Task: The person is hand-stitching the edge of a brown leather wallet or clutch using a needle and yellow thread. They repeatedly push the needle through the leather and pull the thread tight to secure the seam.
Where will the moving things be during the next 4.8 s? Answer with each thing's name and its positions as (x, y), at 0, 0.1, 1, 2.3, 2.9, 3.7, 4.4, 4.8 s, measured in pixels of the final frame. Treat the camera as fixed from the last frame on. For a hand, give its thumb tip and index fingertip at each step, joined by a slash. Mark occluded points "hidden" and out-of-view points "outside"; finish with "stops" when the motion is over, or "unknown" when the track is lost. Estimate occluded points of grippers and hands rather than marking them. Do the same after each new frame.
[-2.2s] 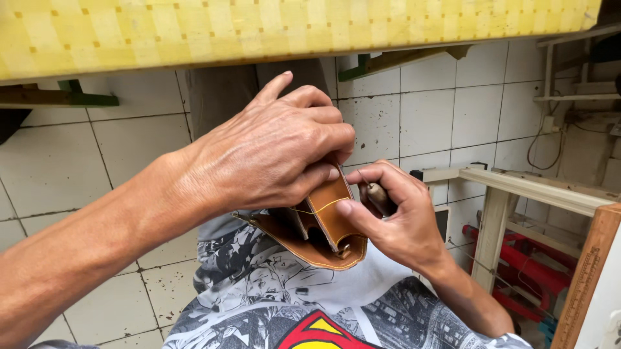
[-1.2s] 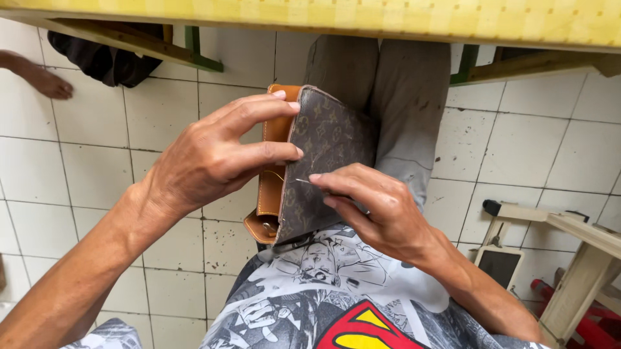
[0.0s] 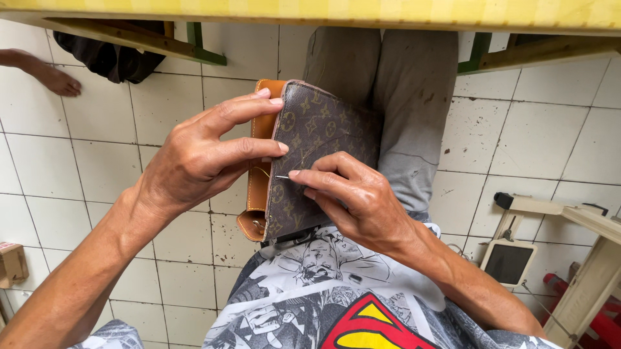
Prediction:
brown leather clutch bag: (306, 155) (305, 153) (336, 164) (382, 153) (378, 152) (371, 152) (362, 152) (338, 151)
wooden-handled stitching awl: (296, 179) (295, 179) (422, 206) (461, 180) (435, 180) (447, 181) (440, 178) (426, 178)
yellow thread: (262, 171) (262, 171) (262, 171) (262, 171) (262, 171) (262, 171) (262, 171) (353, 173)
left hand: (255, 140)/(280, 150) (256, 140)/(281, 149) (340, 199)/(339, 176) (400, 189)/(393, 173) (393, 187)/(382, 177) (382, 189)/(376, 175) (363, 188)/(348, 183) (325, 191)/(340, 181)
right hand: (311, 188)/(293, 172) (312, 187)/(293, 172) (399, 206)/(389, 193) (435, 183)/(430, 173) (434, 182)/(429, 176) (417, 179)/(414, 173) (403, 182)/(411, 171) (387, 185)/(394, 174)

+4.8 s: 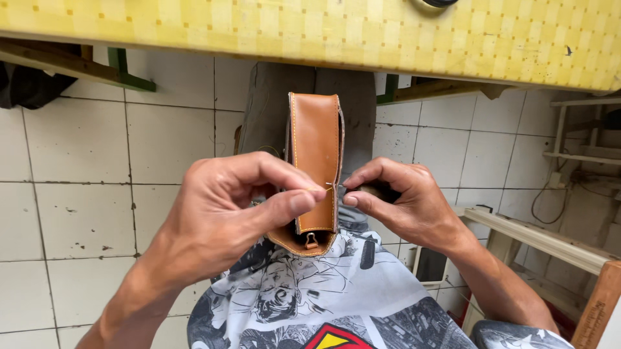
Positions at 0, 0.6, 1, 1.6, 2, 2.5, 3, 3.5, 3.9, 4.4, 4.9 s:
wooden-handled stitching awl: (376, 191) (352, 191) (352, 197) (359, 203) (359, 207) (357, 189) (377, 195) (368, 203) (349, 202) hidden hidden
yellow thread: (324, 190) (320, 191) (326, 199) (319, 198) (318, 184) (307, 184) (295, 186) (295, 190) (294, 190) (297, 186) (277, 185)
thin brown thread: hidden hidden hidden hidden hidden hidden hidden hidden (321, 193) (332, 197) (386, 171)
left hand: (308, 205)/(317, 197) (306, 201)/(312, 190) (306, 198)/(316, 201) (312, 206)/(317, 210) (285, 190)/(299, 188) (265, 185)/(284, 184) (253, 187)/(268, 181) (252, 191)/(264, 184) (254, 190)/(265, 185) (250, 189)/(261, 182) (220, 200)/(233, 208)
right hand: (345, 200)/(349, 190) (343, 194)/(344, 196) (345, 198)/(349, 196) (342, 194)/(342, 205) (358, 184)/(347, 200) (362, 181)/(346, 195) (357, 190)/(358, 184) (347, 196)/(347, 194) (328, 194)/(327, 194) (345, 197)/(343, 196) (563, 144)/(555, 153)

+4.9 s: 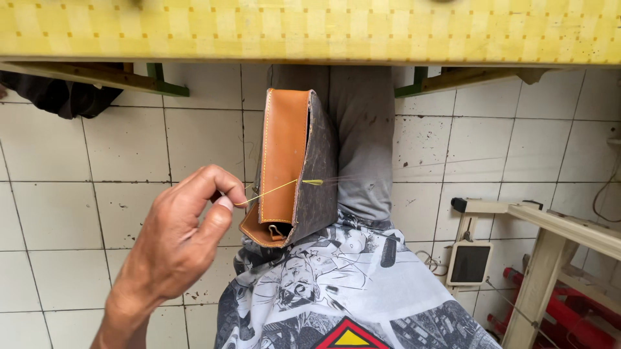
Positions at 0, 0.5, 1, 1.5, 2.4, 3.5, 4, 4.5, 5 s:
brown leather clutch bag: (296, 167) (296, 167) (296, 167) (300, 160) (295, 163) (278, 159) (278, 161) (332, 176) (349, 172)
wooden-handled stitching awl: hidden hidden (347, 180) (353, 183) (436, 174) (278, 180) (295, 180) (415, 200) (437, 210)
yellow thread: (286, 184) (297, 184) (293, 177) (286, 177) hidden hidden (338, 216) stops
thin brown thread: (408, 167) (421, 181) (312, 181) (313, 186) (407, 164) hidden hidden hidden hidden
left hand: (224, 200)/(238, 208) (240, 203)/(253, 210) (268, 184)/(275, 181) (288, 177)/(273, 198) (303, 202)/(278, 183) (253, 192)/(256, 163) (253, 188)/(268, 169) (347, 212)/(334, 180) (366, 211)/(363, 187)
right hand: (617, 131)/(605, 142) (500, 155)/(504, 152) (316, 182)/(327, 178) (326, 181)/(320, 185) (432, 176)/(433, 168) (285, 198)/(272, 175) (302, 196)/(288, 176) (388, 204)/(374, 188) (409, 210)/(402, 202)

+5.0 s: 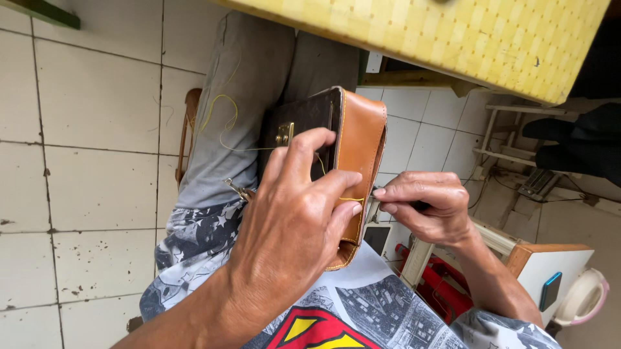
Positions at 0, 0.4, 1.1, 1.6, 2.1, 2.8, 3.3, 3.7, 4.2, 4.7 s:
brown leather clutch bag: (340, 160) (346, 173) (344, 173) (341, 168) (339, 168) (339, 167) (329, 164) (334, 162) stops
wooden-handled stitching awl: (409, 204) (407, 213) (401, 213) (402, 208) (381, 200) (379, 194) (375, 188) (356, 182) (358, 185) (363, 192)
yellow thread: (349, 200) (349, 200) (349, 200) (349, 200) (349, 200) (349, 200) (334, 189) (334, 194) (327, 179) (330, 191)
left hand: (353, 203)/(355, 178) (363, 214)/(359, 198) (365, 211)/(362, 199) (357, 210)/(356, 197) (355, 208)/(354, 196) (349, 205)/(351, 190) (316, 191)/(306, 186) (283, 196)/(288, 210) (305, 179)/(308, 178) (302, 197)/(306, 191)
right hand: (383, 201)/(376, 193) (384, 207)/(378, 201) (384, 202)/(377, 199) (373, 205)/(368, 197) (375, 203)/(368, 196) (362, 200)/(361, 192) (343, 189)/(342, 181) (325, 183)/(328, 179) (328, 187)/(326, 179) (344, 192)/(336, 184)

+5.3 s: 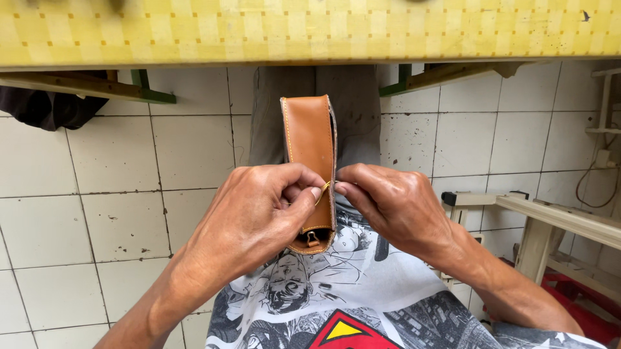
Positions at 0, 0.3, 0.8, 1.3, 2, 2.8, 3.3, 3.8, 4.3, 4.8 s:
wooden-handled stitching awl: (351, 188) (353, 193) (326, 194) (341, 170) (345, 178) hidden hidden hidden (559, 140) (559, 140)
yellow thread: (325, 186) (313, 188) (289, 171) (297, 168) (283, 169) (284, 169) (286, 168) (289, 159) (282, 169) (273, 171)
thin brown thread: hidden hidden hidden hidden (309, 175) (303, 183) (337, 170) (342, 185) (344, 190) (344, 175)
left hand: (312, 194)/(319, 206) (299, 192)/(310, 199) (255, 169)/(265, 164) (239, 168)/(258, 159) (218, 172)/(240, 160) (222, 170)/(242, 159) (220, 170)/(239, 161) (234, 154)/(250, 151) (216, 178)/(228, 183) (217, 180)/(234, 184)
right hand: (339, 189)/(344, 184) (328, 187)/(335, 194) (320, 176)/(314, 191) (338, 160)/(323, 171) (321, 178)/(323, 176) (310, 185)/(311, 184) (376, 160)/(378, 158) (478, 128)/(467, 133) (392, 229)/(390, 228) (400, 189)/(397, 185)

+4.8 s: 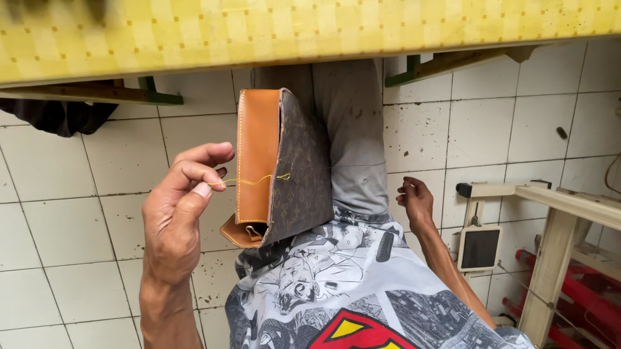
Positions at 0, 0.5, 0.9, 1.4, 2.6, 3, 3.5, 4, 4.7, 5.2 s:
yellow thread: (252, 181) (253, 179) (253, 179) (266, 177) (265, 178) (268, 179) (267, 179) stops
thin brown thread: (349, 170) (342, 167) (302, 173) (288, 176) (323, 164) (305, 174) (297, 169) (315, 176) (375, 169) (408, 180)
left hand: (203, 189)/(221, 192) (200, 184)/(212, 172) (229, 184)/(237, 165) (251, 180)/(256, 168) (249, 179)/(252, 175) (250, 178)/(253, 175) (250, 180)/(253, 175) (247, 180)/(250, 176) stops
right hand: (407, 183)/(405, 179) (375, 158)/(375, 147) (314, 177)/(312, 171) (289, 179)/(293, 171) (349, 167)/(342, 150) (314, 189)/(312, 179) (302, 166)/(304, 173) (358, 157)/(361, 159) (454, 169)/(463, 162) (513, 193)/(513, 200)

